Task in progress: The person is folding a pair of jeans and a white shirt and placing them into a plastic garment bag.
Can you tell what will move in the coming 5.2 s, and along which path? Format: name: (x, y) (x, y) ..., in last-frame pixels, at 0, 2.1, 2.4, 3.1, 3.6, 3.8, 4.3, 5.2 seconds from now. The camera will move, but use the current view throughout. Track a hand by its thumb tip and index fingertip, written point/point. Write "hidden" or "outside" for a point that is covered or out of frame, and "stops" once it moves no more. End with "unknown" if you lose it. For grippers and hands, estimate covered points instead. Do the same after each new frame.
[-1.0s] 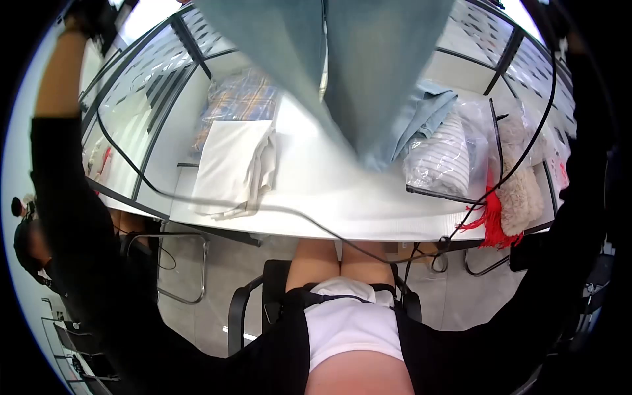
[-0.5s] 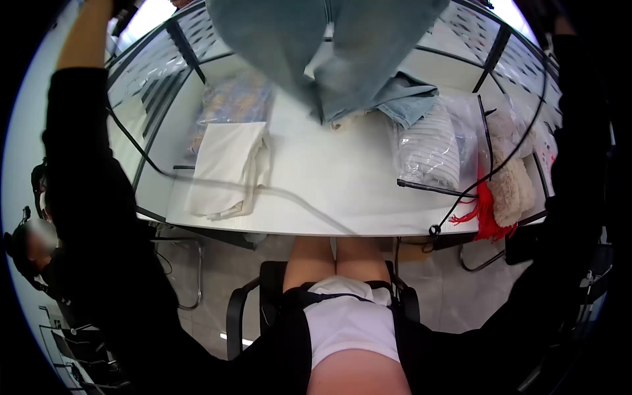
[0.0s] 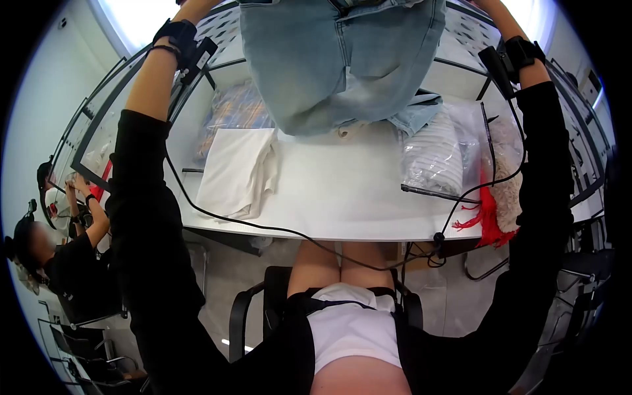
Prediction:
light blue jeans: hidden hidden (369, 97) (354, 106) (358, 110) (353, 115) (359, 136) (348, 122)

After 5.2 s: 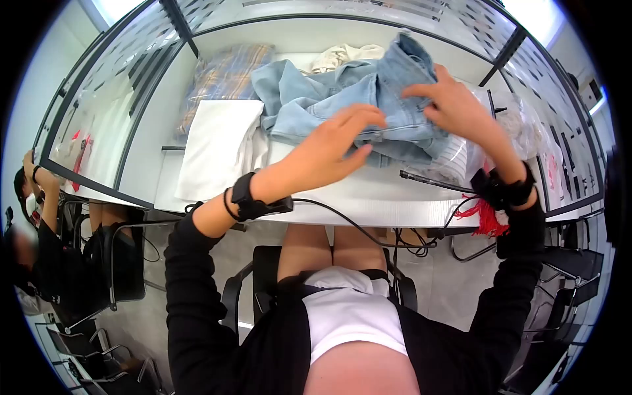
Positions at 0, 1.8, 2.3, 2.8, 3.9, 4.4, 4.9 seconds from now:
light blue jeans: (355, 99) (347, 79) (349, 108) (350, 136) (350, 130) (353, 113) (360, 141)
left hand: (366, 150)/(383, 126) (327, 7)/outside unknown

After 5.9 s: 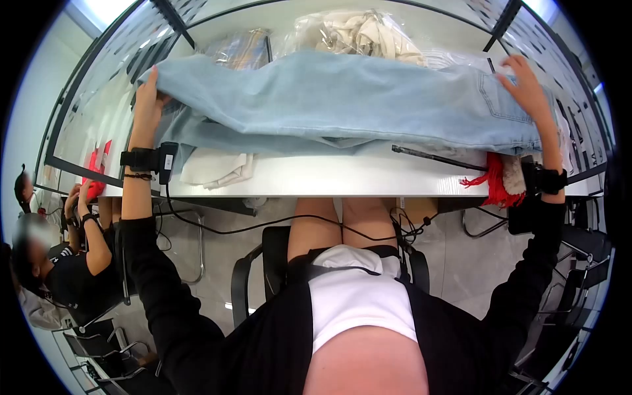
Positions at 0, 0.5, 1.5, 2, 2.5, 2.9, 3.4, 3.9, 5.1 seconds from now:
light blue jeans: (355, 104) (370, 116) (414, 115) (425, 106) (368, 104) (324, 106) (354, 101) (353, 101) (348, 111)
left hand: (156, 66)/(167, 70) (400, 75)/(407, 58) (277, 71)/(272, 68) (277, 83)/(266, 78) unknown
right hand: (502, 79)/(507, 66) (416, 17)/(408, 6) unknown

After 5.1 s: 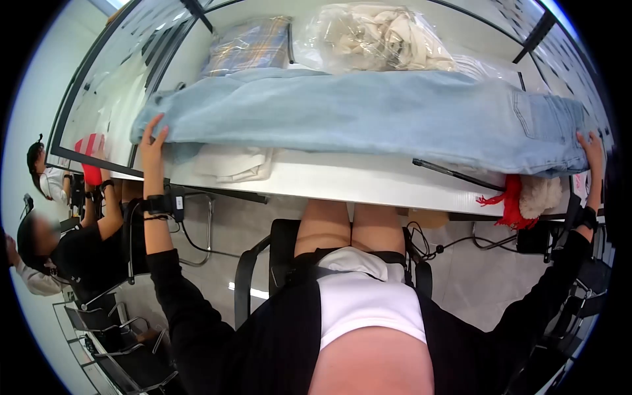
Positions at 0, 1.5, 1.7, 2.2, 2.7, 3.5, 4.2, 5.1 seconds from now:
light blue jeans: (370, 114) (308, 123) (307, 105) (351, 108) (339, 100) (354, 123) (352, 135) (293, 139)
left hand: (165, 128)/(161, 116) (286, 137)/(274, 82) (348, 172)/(370, 137) (196, 89)/(192, 91) (135, 59)/(139, 61) (188, 116)/(175, 120) (155, 156)/(155, 152) (142, 129)/(161, 117)
right hand: (580, 133)/(592, 129) (362, 58)/(342, 88) (359, 92)/(360, 99) (502, 116)/(502, 122) (524, 137)/(521, 137) (522, 127)/(520, 123) unknown

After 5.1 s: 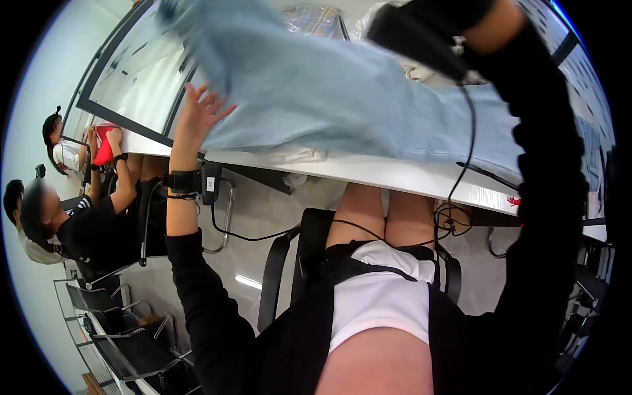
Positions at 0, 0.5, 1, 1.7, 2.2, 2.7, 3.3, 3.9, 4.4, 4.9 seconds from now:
light blue jeans: (380, 114) (388, 118) (413, 114) (430, 109) (428, 108) (423, 131) (426, 132) (428, 135) (418, 134) (427, 140)
left hand: (187, 95)/(209, 85) (196, 124)/(191, 102) (176, 124)/(173, 119) (399, 142)/(402, 133) (403, 135)/(408, 129) (394, 181)/(399, 170) (344, 155)/(350, 148) (336, 165)/(340, 154) (315, 159)/(319, 151) (309, 154)/(311, 149)
right hand: (184, 21)/(203, 19) (450, 158)/(441, 118) (456, 133)/(462, 125) (461, 122)/(473, 123) (480, 103)/(475, 100) (478, 109)/(474, 102) (491, 164)/(483, 146) (485, 159)/(482, 149) (479, 156)/(481, 152) (499, 183)/(499, 178)

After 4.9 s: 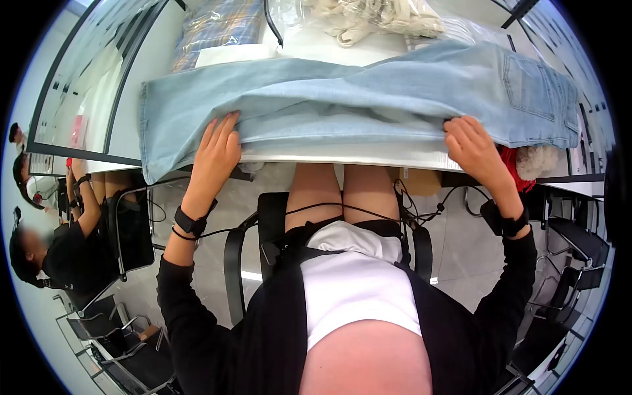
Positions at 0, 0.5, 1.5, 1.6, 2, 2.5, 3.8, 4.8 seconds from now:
light blue jeans: (355, 104) (352, 103) (396, 101) (388, 102) (364, 104) (359, 80) (327, 82) (222, 96)
left hand: (233, 142)/(233, 137) (218, 165)/(221, 155) (174, 125)/(155, 131) (173, 124)/(153, 130) (160, 118)/(150, 123) (90, 71)/(79, 76) (144, 54)/(154, 54) (113, 114)/(138, 103)
right hand: (456, 142)/(454, 136) (456, 152)/(451, 135) (558, 91)/(569, 97) (559, 92)/(569, 94) (565, 100)/(567, 106) unknown

